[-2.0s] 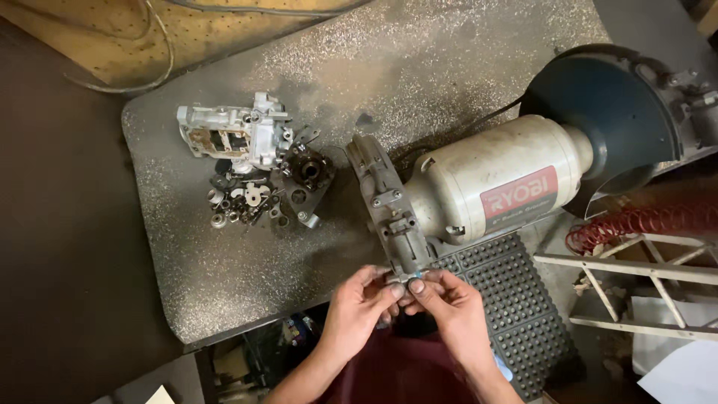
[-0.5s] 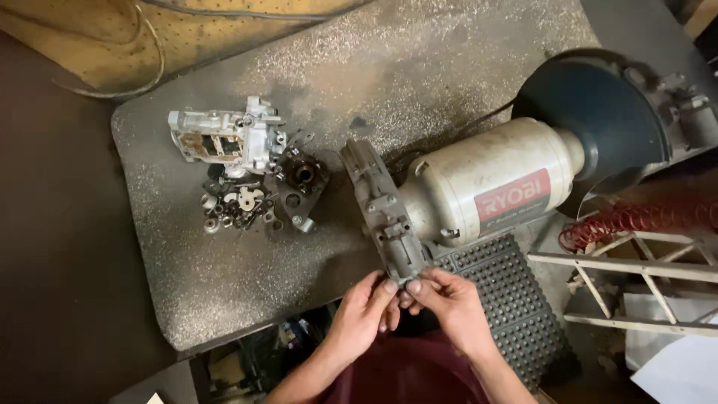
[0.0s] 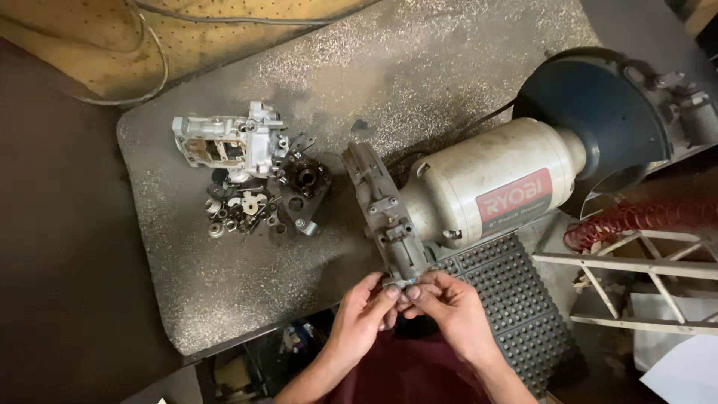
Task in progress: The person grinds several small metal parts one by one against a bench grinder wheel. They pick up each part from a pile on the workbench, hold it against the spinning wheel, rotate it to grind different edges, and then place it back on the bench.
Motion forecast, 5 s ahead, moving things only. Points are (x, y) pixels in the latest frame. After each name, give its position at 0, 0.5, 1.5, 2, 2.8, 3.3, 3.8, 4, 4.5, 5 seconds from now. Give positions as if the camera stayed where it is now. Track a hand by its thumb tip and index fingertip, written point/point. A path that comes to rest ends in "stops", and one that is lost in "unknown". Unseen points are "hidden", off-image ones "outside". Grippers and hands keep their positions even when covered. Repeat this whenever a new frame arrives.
right hand: (410, 291)/(409, 297) (405, 285)/(406, 295) (407, 289)/(409, 300) (409, 292)/(406, 296) (406, 292)/(402, 298) (407, 290)/(404, 304) (408, 289)/(405, 303) (404, 298)/(408, 296) (400, 297)/(415, 296) (405, 305)/(420, 300)

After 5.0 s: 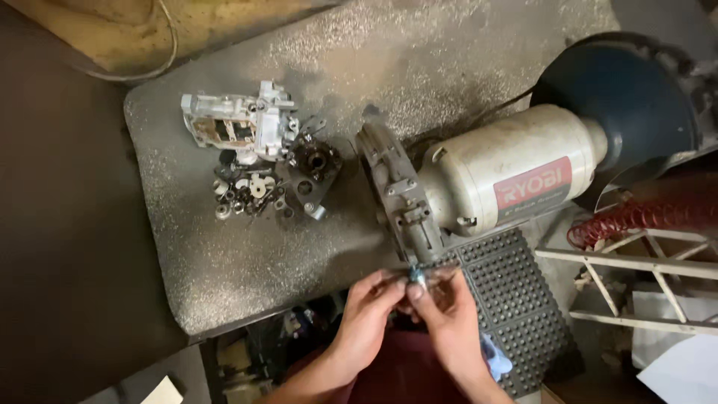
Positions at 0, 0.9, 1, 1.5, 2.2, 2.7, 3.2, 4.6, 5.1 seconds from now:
cylindrical metal solenoid with blue end: (417, 278) (416, 270) (419, 275) (417, 272) (426, 288) (415, 272) (414, 273) (411, 278) (424, 305)
left hand: (406, 283)/(415, 278) (409, 273)/(405, 280) (412, 281)/(412, 281) (403, 274)/(404, 271) (405, 284)/(418, 278) (415, 280)/(414, 267) (414, 277)/(410, 267) (405, 280)/(409, 274) (413, 312)/(426, 287)
right hand: (412, 290)/(427, 285) (418, 273)/(414, 286) (420, 283)/(413, 282) (409, 281)/(422, 277) (411, 295)/(434, 283) (411, 281)/(420, 285) (408, 279)/(420, 288) (401, 290)/(411, 304) (412, 312)/(411, 292)

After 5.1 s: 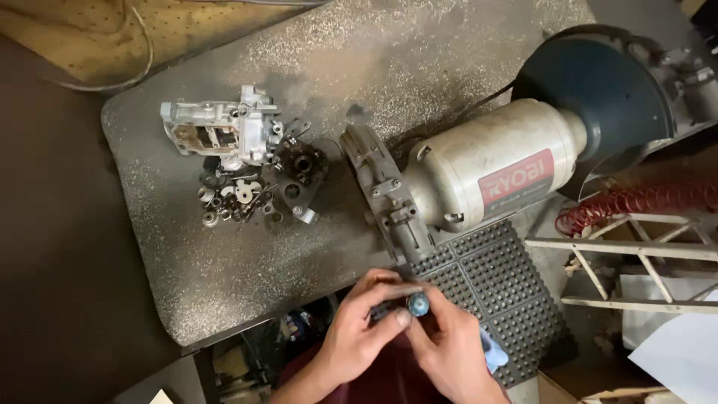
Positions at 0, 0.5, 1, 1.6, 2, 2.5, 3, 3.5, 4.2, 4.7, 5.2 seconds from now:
cylindrical metal solenoid with blue end: (416, 304) (401, 322) (370, 318) (366, 305) (306, 319) (231, 386) outside outside hidden hidden hidden
left hand: (405, 313)/(417, 287) (393, 331)/(392, 315) (342, 318)/(347, 304) (337, 305)/(343, 302) (274, 326)/(269, 342) outside outside outside outside (224, 255)/(213, 251) (212, 220)/(208, 210)
right hand: (405, 312)/(403, 291) (400, 323)/(398, 290) (374, 340)/(385, 298) (393, 320)/(397, 299) (331, 319)/(327, 303) (257, 367)/(246, 352) outside outside outside (296, 261)/(291, 252) (287, 257)/(287, 251)

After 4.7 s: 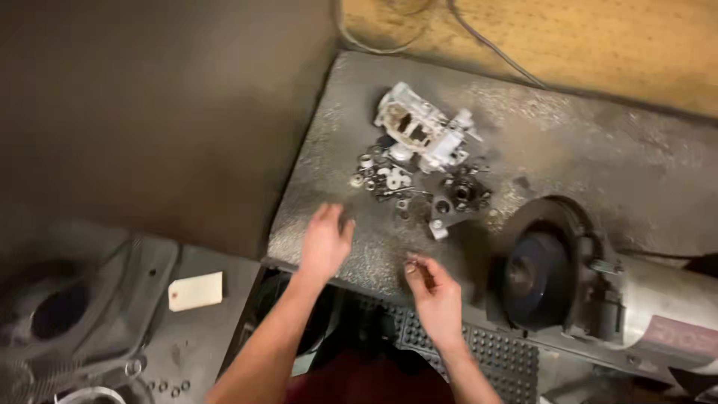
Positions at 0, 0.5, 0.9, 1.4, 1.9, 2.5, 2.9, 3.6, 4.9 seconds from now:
small round metal cap: (357, 181) (370, 187) (453, 290) (529, 354) (523, 344) (519, 344) (520, 343) (521, 345) (528, 349)
left hand: (350, 221)/(343, 212) (365, 191)/(365, 182) (446, 286)/(456, 278) (513, 349)/(516, 353) (504, 344)/(506, 344) (502, 345)/(504, 344) (504, 346)/(505, 347) (503, 346)/(511, 346) (517, 349)/(518, 354)
right hand: (409, 268)/(407, 259) (405, 260)/(404, 255) (443, 303)/(449, 292) (530, 363)/(533, 357) (530, 354)/(526, 352) (518, 358)/(521, 347) (525, 355)/(519, 350) (522, 361)/(520, 355) (527, 361)/(521, 354)

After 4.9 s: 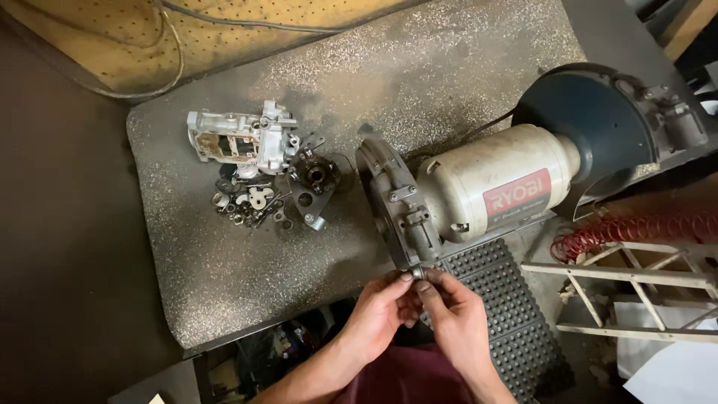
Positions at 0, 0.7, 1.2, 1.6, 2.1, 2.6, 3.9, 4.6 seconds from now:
small round metal cap: (417, 273) (413, 270) (414, 273) (410, 290) (418, 276) (414, 270) stops

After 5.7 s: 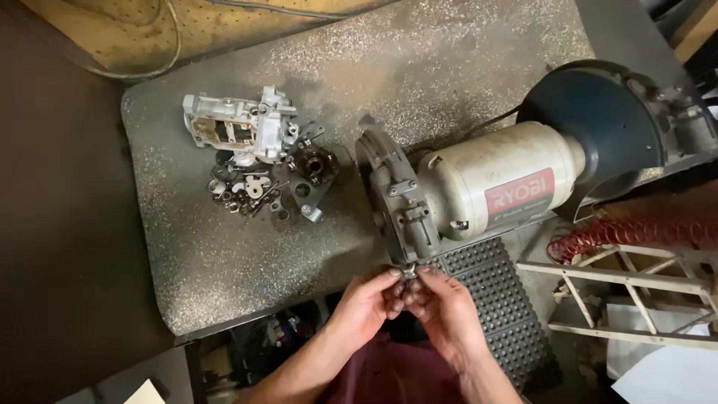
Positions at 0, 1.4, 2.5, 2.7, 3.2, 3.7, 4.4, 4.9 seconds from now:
small round metal cap: (407, 272) (399, 269) (400, 266) (397, 263) (397, 266) (398, 268) (392, 265) (403, 273)
left hand: (399, 274)/(404, 278) (395, 277)/(388, 280) (393, 274)/(390, 264) (389, 266)/(385, 262) (390, 272)/(385, 268) (391, 278)/(388, 267) (384, 274)/(383, 268) (400, 274)/(397, 268)
right hand: (419, 271)/(413, 279) (424, 284)/(422, 286) (404, 277)/(401, 281) (400, 271)/(399, 270) (401, 277)/(396, 279) (399, 281)/(395, 273) (393, 277)/(389, 276) (410, 281)/(408, 274)

